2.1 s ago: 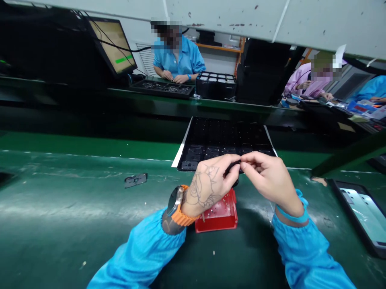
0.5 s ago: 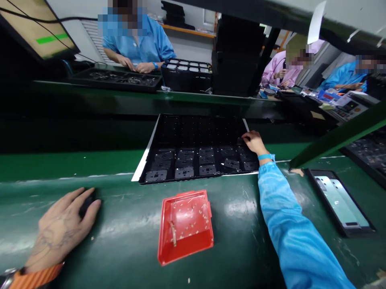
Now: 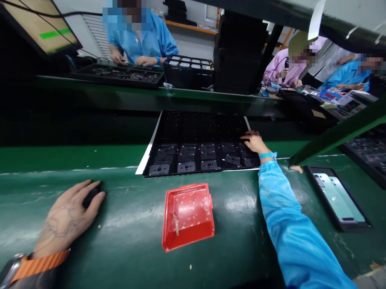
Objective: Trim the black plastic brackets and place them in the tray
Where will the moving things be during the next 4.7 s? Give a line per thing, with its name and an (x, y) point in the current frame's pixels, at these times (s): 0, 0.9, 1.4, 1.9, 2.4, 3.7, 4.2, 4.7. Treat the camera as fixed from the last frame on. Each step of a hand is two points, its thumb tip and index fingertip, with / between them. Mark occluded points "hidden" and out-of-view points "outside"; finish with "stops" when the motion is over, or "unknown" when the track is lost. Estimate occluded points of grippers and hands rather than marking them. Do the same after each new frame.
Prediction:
black plastic bracket: (92, 195) (86, 199) (103, 189) (195, 165) (189, 168) (180, 180) (179, 184) (163, 174)
left hand: (102, 187)/(101, 182) (89, 200)/(85, 194) (103, 193)/(105, 188) (189, 176)/(186, 162) (176, 168)/(176, 159) (178, 182)/(197, 171) (178, 185)/(197, 176) (156, 173)/(175, 163)
right hand: (244, 141)/(241, 138) (232, 158)/(229, 152) (233, 152)/(233, 146) (199, 170)/(200, 164) (203, 166)/(199, 158) (199, 173)/(181, 177) (198, 175)/(180, 181) (198, 184)/(183, 191)

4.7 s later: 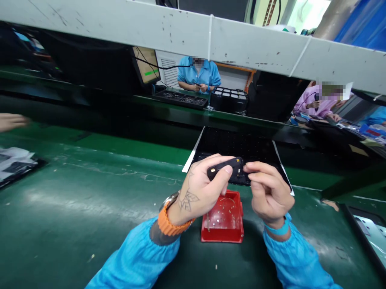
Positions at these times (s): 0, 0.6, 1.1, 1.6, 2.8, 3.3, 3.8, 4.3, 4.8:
black plastic bracket: (226, 169) (223, 164) (232, 172) (233, 174) (232, 174) (232, 175) (227, 168) (219, 160) (227, 166)
left hand: (232, 165)/(238, 162) (229, 164)/(232, 161) (236, 177)/(238, 169) (235, 175)/(244, 168) (229, 178)/(240, 171) (229, 178)/(239, 170) (230, 169)/(231, 160) (223, 164)/(224, 152) (229, 168)/(231, 158)
right hand: (251, 179)/(247, 180) (241, 179)/(229, 173) (245, 181)/(239, 177) (241, 182)/(230, 173) (237, 185)/(224, 175) (237, 185)/(224, 177) (254, 186)/(249, 185) (229, 199)/(233, 207) (233, 187)/(236, 198)

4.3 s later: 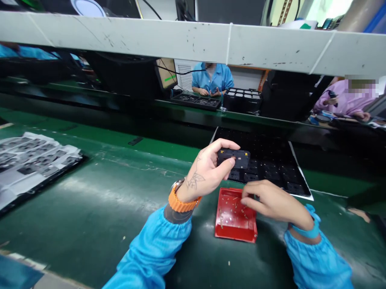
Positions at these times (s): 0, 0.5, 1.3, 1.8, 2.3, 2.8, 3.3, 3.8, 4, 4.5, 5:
black plastic bracket: (233, 158) (241, 164) (250, 172) (251, 171) (255, 172) (257, 172) (256, 169) (252, 170) (251, 168) (249, 172) (248, 168)
left hand: (238, 162)/(238, 150) (244, 166)/(246, 156) (253, 172)/(259, 165) (253, 170)/(258, 164) (259, 173)/(262, 166) (253, 171)/(263, 164) (254, 169)/(258, 157) (254, 160)/(252, 162) (253, 161)/(253, 159) (242, 161)/(246, 164) (250, 163)/(243, 153)
right hand: (242, 197)/(247, 205) (247, 186)/(250, 196) (260, 165)/(258, 169) (259, 166)/(256, 166) (264, 165)/(262, 173) (266, 164)/(262, 171) (265, 163)/(259, 167) (261, 164)/(256, 169) (261, 164)/(256, 168) (257, 166)/(251, 171) (256, 167)/(257, 165)

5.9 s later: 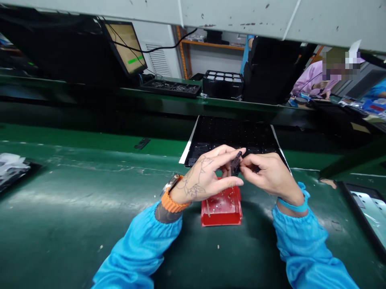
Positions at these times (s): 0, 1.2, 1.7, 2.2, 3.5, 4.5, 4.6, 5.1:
black plastic bracket: (236, 164) (233, 161) (235, 158) (238, 162) (237, 164) (244, 168) stops
left hand: (245, 186)/(251, 153) (242, 189)/(245, 147) (243, 182)/(244, 145) (245, 186)/(247, 148) (246, 192)/(246, 151) (249, 192)/(251, 156) (251, 192)/(253, 157) (253, 191)/(259, 162)
right hand: (243, 166)/(245, 174) (244, 170)/(242, 178) (244, 168)/(247, 177) (243, 171)/(245, 180) (244, 172)/(246, 181) (249, 160)/(247, 165) stops

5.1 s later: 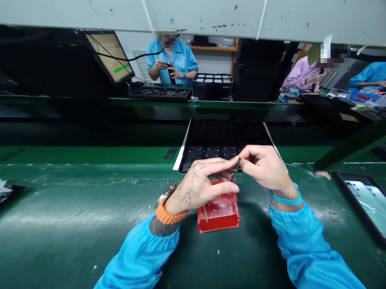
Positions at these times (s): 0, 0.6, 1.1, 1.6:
left hand: (244, 193)/(248, 163) (237, 189)/(239, 160) (241, 192)/(243, 162) (239, 188)/(240, 157)

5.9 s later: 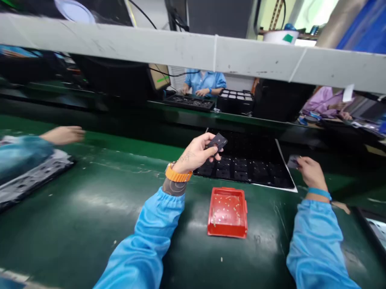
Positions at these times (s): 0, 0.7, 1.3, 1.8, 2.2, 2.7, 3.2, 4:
black plastic bracket: (294, 161) (247, 172) (252, 167) (254, 171) (249, 170) (254, 172) (287, 148) hidden
black plastic bracket: (217, 144) (231, 157) (221, 153) (226, 156) (233, 157) (236, 159) (224, 152) (210, 143)
left hand: (222, 150)/(219, 145) (244, 168)/(240, 170) (235, 166)/(244, 163) (242, 168)/(244, 170) (243, 169)/(231, 180) (248, 172)/(235, 182) (231, 154)/(234, 145) (218, 146)/(216, 135)
right hand: (292, 151)/(292, 157) (254, 172)/(251, 163) (266, 171)/(262, 171) (266, 172)/(269, 170) (263, 166)/(260, 163) (261, 167)/(261, 162) (294, 151)/(294, 147) unknown

